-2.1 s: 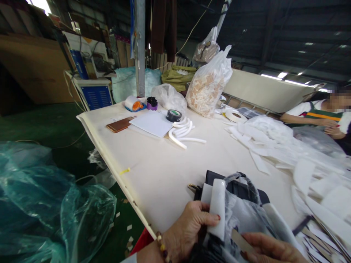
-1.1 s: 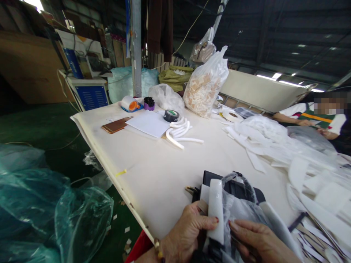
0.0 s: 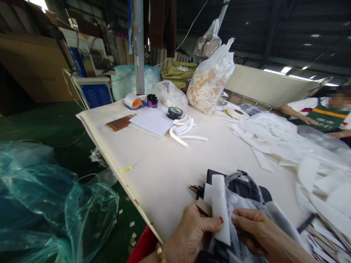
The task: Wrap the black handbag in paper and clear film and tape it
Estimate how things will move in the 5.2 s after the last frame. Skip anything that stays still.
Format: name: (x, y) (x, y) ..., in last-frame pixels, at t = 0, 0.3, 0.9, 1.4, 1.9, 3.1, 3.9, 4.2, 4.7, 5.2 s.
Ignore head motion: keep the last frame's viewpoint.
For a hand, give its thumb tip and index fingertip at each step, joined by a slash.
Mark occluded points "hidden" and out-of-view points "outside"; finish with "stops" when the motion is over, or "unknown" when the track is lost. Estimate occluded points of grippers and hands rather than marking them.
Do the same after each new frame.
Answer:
white foam handle sleeve: (220, 207) (223, 208) (223, 210) (224, 211) (218, 211) (213, 200) (218, 206) (217, 207) (219, 209) (221, 211)
small brown and white paper strip: (203, 206) (205, 208) (203, 209) (206, 210) (204, 211) hidden (217, 217) (216, 218) (217, 219) (219, 222)
left hand: (231, 227)/(224, 209) (231, 226)/(228, 213) (231, 227)/(228, 218) (227, 229)/(216, 212) (224, 230)/(216, 217) (213, 237)/(217, 233) (232, 227)/(227, 223) (237, 235)/(235, 229) (231, 237)/(231, 228) (229, 238)/(231, 227)
right hand: (227, 217)/(236, 233) (232, 226)/(234, 234) (232, 227)/(234, 240) (227, 226)/(234, 247) (220, 218)/(230, 239) (226, 222)/(230, 236) (222, 216)/(223, 236) (220, 218)/(226, 241) (225, 222)/(231, 249) (227, 225)/(234, 250)

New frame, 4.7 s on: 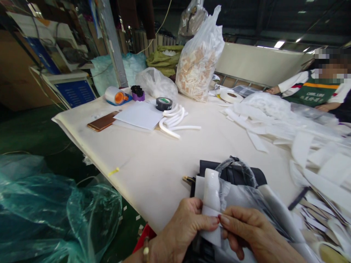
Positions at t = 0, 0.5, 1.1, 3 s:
black handbag with plastic-covered handles: (236, 205) (237, 206) (235, 205) (234, 218)
left hand: (224, 230)/(225, 219) (222, 231)/(226, 217) (221, 221)/(223, 224) (209, 217)/(207, 223)
right hand: (218, 215)/(226, 240) (221, 217)/(229, 241) (222, 217)/(232, 237) (217, 223)/(218, 220)

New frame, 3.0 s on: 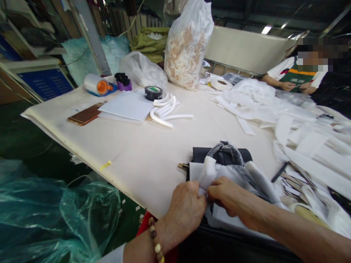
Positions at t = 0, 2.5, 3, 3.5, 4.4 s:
right hand: (213, 200)/(214, 197) outside outside unknown

